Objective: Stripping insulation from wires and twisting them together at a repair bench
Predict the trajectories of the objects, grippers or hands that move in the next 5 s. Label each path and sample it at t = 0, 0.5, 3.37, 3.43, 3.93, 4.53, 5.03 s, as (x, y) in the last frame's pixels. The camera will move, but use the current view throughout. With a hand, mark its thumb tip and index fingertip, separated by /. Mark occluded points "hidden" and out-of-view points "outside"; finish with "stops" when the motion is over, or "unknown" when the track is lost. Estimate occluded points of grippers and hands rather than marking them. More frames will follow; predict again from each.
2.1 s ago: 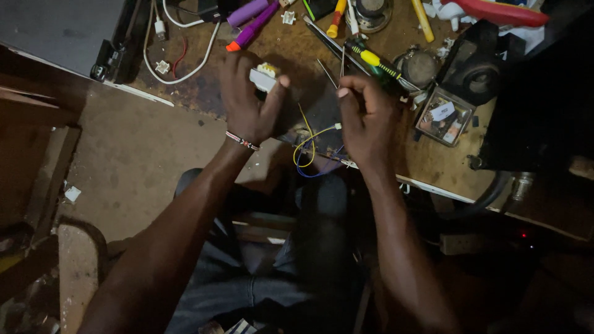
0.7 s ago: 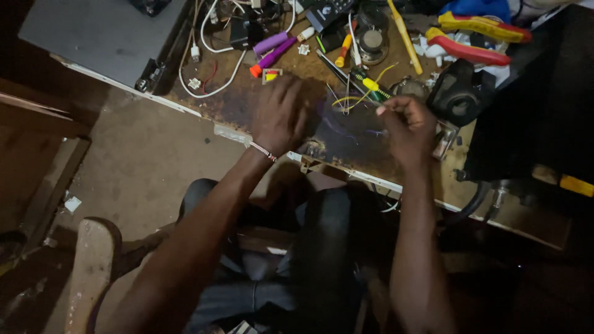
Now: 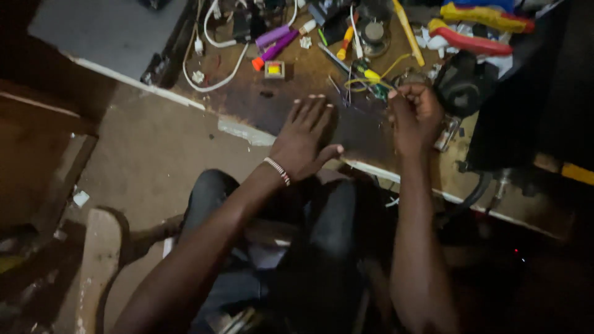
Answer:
yellow and blue wires with white connector: (373, 83) (313, 120) hidden hidden hidden hidden hidden
left hand: (342, 148)/(335, 111) (280, 174)/(276, 158) unknown
right hand: (396, 92)/(400, 91) (331, 123)/(333, 124) unknown

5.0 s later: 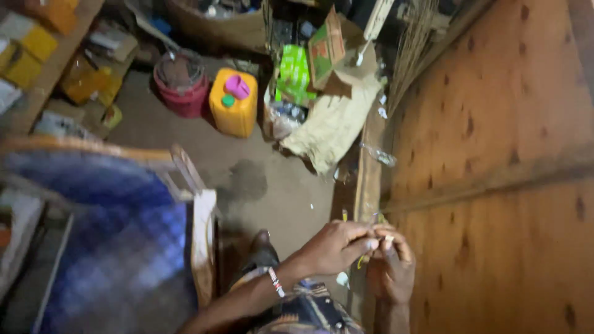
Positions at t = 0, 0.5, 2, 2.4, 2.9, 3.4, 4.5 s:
yellow and blue wires with white connector: (373, 241) (313, 120) outside outside outside outside outside
left hand: (373, 241)/(371, 251) (312, 112)/(310, 115) outside outside outside outside outside
right hand: (388, 244)/(379, 236) (320, 135)/(315, 134) outside outside outside (356, 2)/(349, 10) outside

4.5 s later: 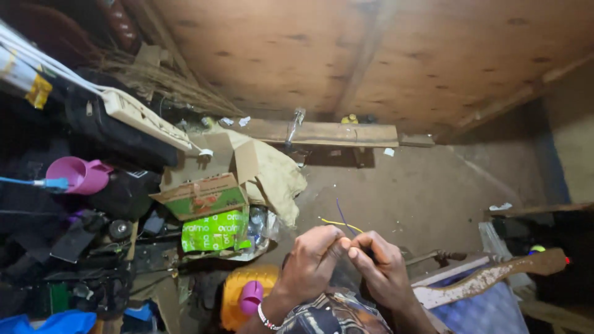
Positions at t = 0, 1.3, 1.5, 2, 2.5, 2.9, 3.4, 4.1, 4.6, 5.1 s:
yellow and blue wires with white connector: (348, 229) (586, 171) outside outside outside outside outside outside outside outside
left hand: (347, 240)/(339, 251) outside/(575, 178) outside outside outside outside outside outside outside outside
right hand: (353, 250)/(354, 255) (577, 198)/(568, 203) outside/(590, 189) outside outside outside outside outside outside outside

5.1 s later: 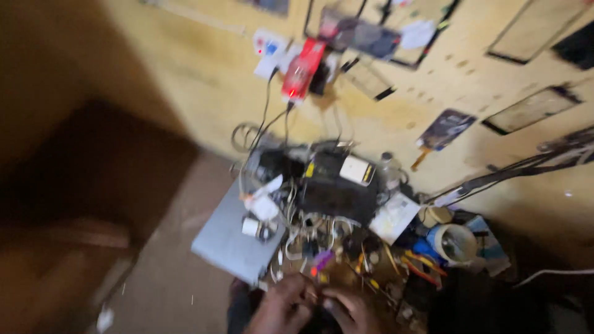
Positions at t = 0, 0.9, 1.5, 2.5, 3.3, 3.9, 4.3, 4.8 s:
yellow and blue wires with white connector: (316, 297) outside outside outside outside outside outside outside
left hand: (301, 303)/(312, 301) outside outside outside outside outside outside outside
right hand: (328, 301)/(320, 292) outside outside outside outside outside outside outside

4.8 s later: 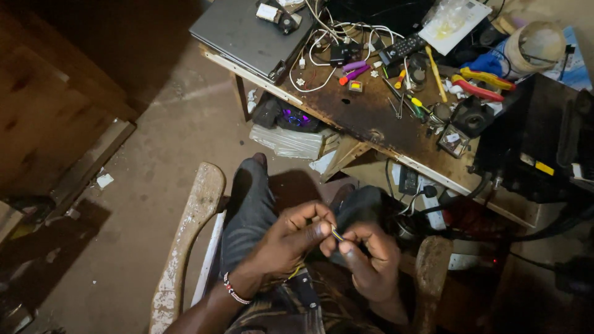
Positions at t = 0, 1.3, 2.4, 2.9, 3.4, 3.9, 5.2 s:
yellow and blue wires with white connector: (334, 238) (327, 245) (338, 257) (338, 250) (344, 253) (343, 254) (350, 247)
left hand: (329, 225)/(334, 229) (327, 231)/(329, 239) (337, 254)/(339, 259) (332, 241)/(338, 246) (336, 242)/(341, 246) (336, 247)/(341, 245) (336, 247)/(350, 231)
right hand: (346, 245)/(345, 243) (338, 247)/(341, 252) (344, 261)/(345, 265) (343, 256)/(342, 258) (353, 260)/(351, 256) (352, 261)/(350, 260) (360, 253)/(358, 252)

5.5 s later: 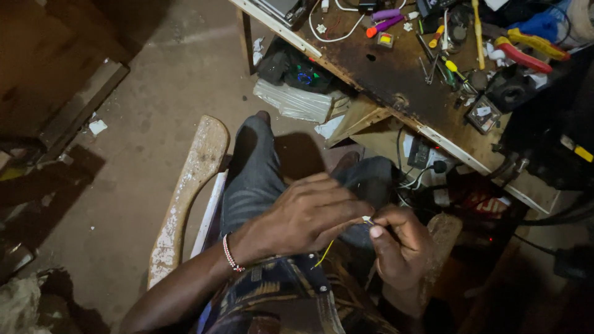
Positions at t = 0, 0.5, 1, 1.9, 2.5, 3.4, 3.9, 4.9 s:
yellow and blue wires with white connector: (368, 222) (354, 223) (350, 228) (351, 229) (362, 223) (358, 227) (345, 227) (349, 210)
left hand: (361, 221)/(369, 208) (340, 218)/(351, 213) (344, 220)/(343, 226) (347, 217)/(346, 224) (357, 213)/(355, 226) (356, 213)/(357, 227) (344, 207)/(342, 220) (336, 195)/(343, 207)
right hand: (378, 229)/(375, 224) (365, 232)/(366, 229) (358, 232)/(355, 231) (358, 235)/(358, 232) (369, 229)/(369, 229) (369, 232)/(367, 230) (368, 227)/(363, 217) (359, 232)/(358, 225)

